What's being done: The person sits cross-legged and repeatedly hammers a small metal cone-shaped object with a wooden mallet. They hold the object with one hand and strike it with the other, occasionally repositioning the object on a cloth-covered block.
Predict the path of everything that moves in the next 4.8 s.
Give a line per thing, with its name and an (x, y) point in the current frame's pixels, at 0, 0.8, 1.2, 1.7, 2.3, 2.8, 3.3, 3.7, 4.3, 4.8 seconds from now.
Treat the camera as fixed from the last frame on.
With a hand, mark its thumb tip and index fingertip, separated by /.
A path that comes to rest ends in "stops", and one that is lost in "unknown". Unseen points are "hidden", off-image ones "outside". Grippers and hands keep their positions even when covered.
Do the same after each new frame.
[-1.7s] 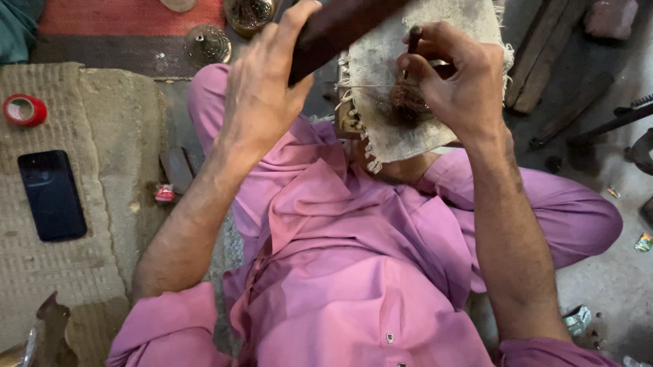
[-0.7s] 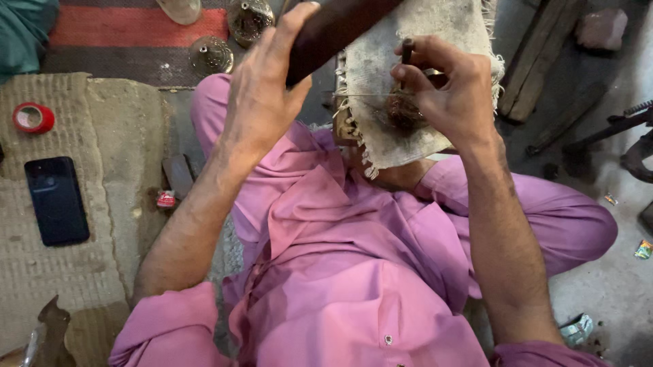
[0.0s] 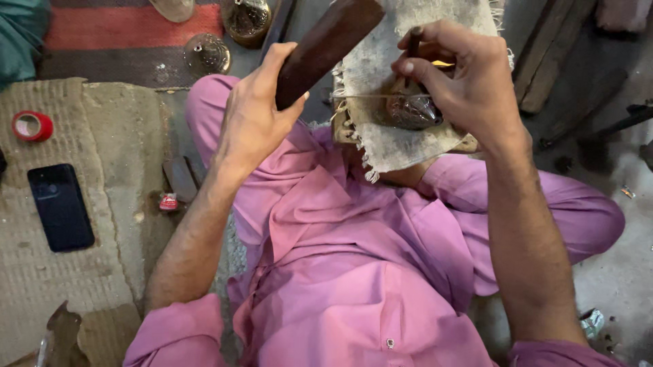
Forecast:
dark wooden mallet bar: (306, 66) (303, 43) (303, 40) (310, 48) (310, 44) (308, 30) (304, 44) (310, 29) (303, 36) (300, 18)
small metal chisel with red tape: (411, 53) (409, 58) (407, 59) (408, 60) (407, 59) (408, 56) (430, 44) (421, 48) (423, 44) (418, 49)
left hand: (303, 93)/(293, 45) (296, 79)/(294, 6) (303, 68)/(305, 1) (284, 57)/(312, 4) (287, 57)/outside (285, 53)/outside (302, 77)/(297, 5) (313, 61)/outside (291, 71)/outside (309, 48)/outside
right hand: (408, 63)/(408, 45) (405, 63)/(408, 52) (408, 62)/(407, 49) (407, 61)/(403, 46) (407, 65)/(410, 50) (406, 64)/(402, 47) (418, 48)/(419, 27) (414, 59)/(412, 33) (413, 54)/(416, 28) (412, 56)/(417, 35)

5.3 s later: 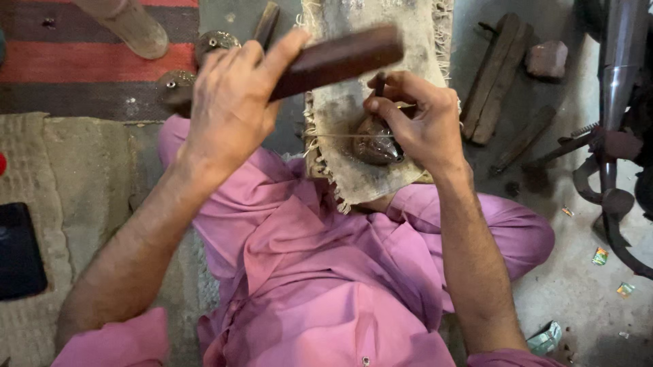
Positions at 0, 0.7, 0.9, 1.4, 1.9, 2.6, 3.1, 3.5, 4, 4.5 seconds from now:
dark wooden mallet bar: (291, 73) (296, 65) (298, 59) (285, 67) (270, 87) (297, 70) (279, 59) (310, 46) (320, 46) (296, 50)
small metal chisel with red tape: (379, 94) (380, 93) (379, 94) (379, 93) (432, 98) (395, 102) stops
left hand: (280, 87)/(302, 31) (295, 96)/(295, 22) (291, 89)/(297, 19) (261, 67)/(303, 25) (281, 121)/(262, 71) (287, 89)/(302, 37) (269, 54)/(313, 23) (306, 73)/(313, 3) (296, 68)/(328, 9) (284, 49)/(328, 13)
right hand: (374, 101)/(377, 82) (376, 101)/(377, 85) (375, 102)/(375, 86) (373, 102)/(374, 87) (427, 92)/(431, 80) (388, 105)/(393, 87) (387, 105)/(391, 87) (389, 100)/(394, 84) (390, 99)/(392, 81) (386, 100)/(390, 77)

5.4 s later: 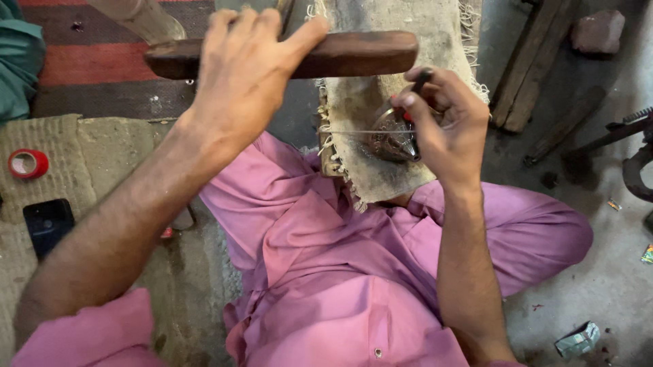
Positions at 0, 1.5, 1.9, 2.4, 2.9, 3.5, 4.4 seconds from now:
dark wooden mallet bar: (286, 56) (305, 113) (305, 104) (299, 110) (299, 103) (295, 102) (282, 90)
small metal chisel with red tape: (414, 92) (379, 90) stops
left hand: (278, 55)/(320, 21) (308, 142)/(285, 102) (307, 130)/(287, 75) (292, 140)/(288, 82) (296, 131)/(283, 73) (291, 134)/(284, 74) (295, 113)/(263, 67)
right hand: (411, 92)/(412, 74) (379, 107)/(368, 86) (378, 107)/(375, 93) (384, 105)/(373, 91) (387, 105)/(374, 95) (388, 105)/(370, 92) (386, 103)/(374, 98)

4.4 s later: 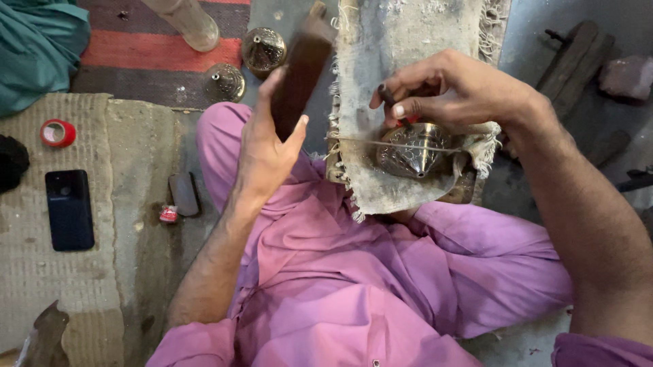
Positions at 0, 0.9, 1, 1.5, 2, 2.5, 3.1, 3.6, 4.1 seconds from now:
dark wooden mallet bar: (294, 92) (312, 115) (299, 119) (298, 116) (294, 121) (294, 121) (294, 116) (301, 129) (309, 117)
small metal chisel with red tape: (394, 105) (387, 108) (404, 98) (458, 80) (464, 152) (471, 170) (464, 142) (410, 116) (409, 115)
left hand: (306, 116)/(279, 69) (298, 149)/(300, 95) (288, 146)/(288, 93) (302, 144)/(303, 103) (407, 180)/(450, 124) (429, 173)/(414, 131) (305, 128)/(288, 94) (313, 158)/(295, 133) (305, 139)/(300, 95)
right hand: (395, 118)/(385, 111) (394, 116)/(385, 102) (408, 94)/(397, 85) (450, 87)/(464, 84) (457, 138)/(460, 140) (462, 141)/(464, 159) (467, 136)/(468, 123) (401, 119)/(408, 105) (406, 120)/(409, 107)

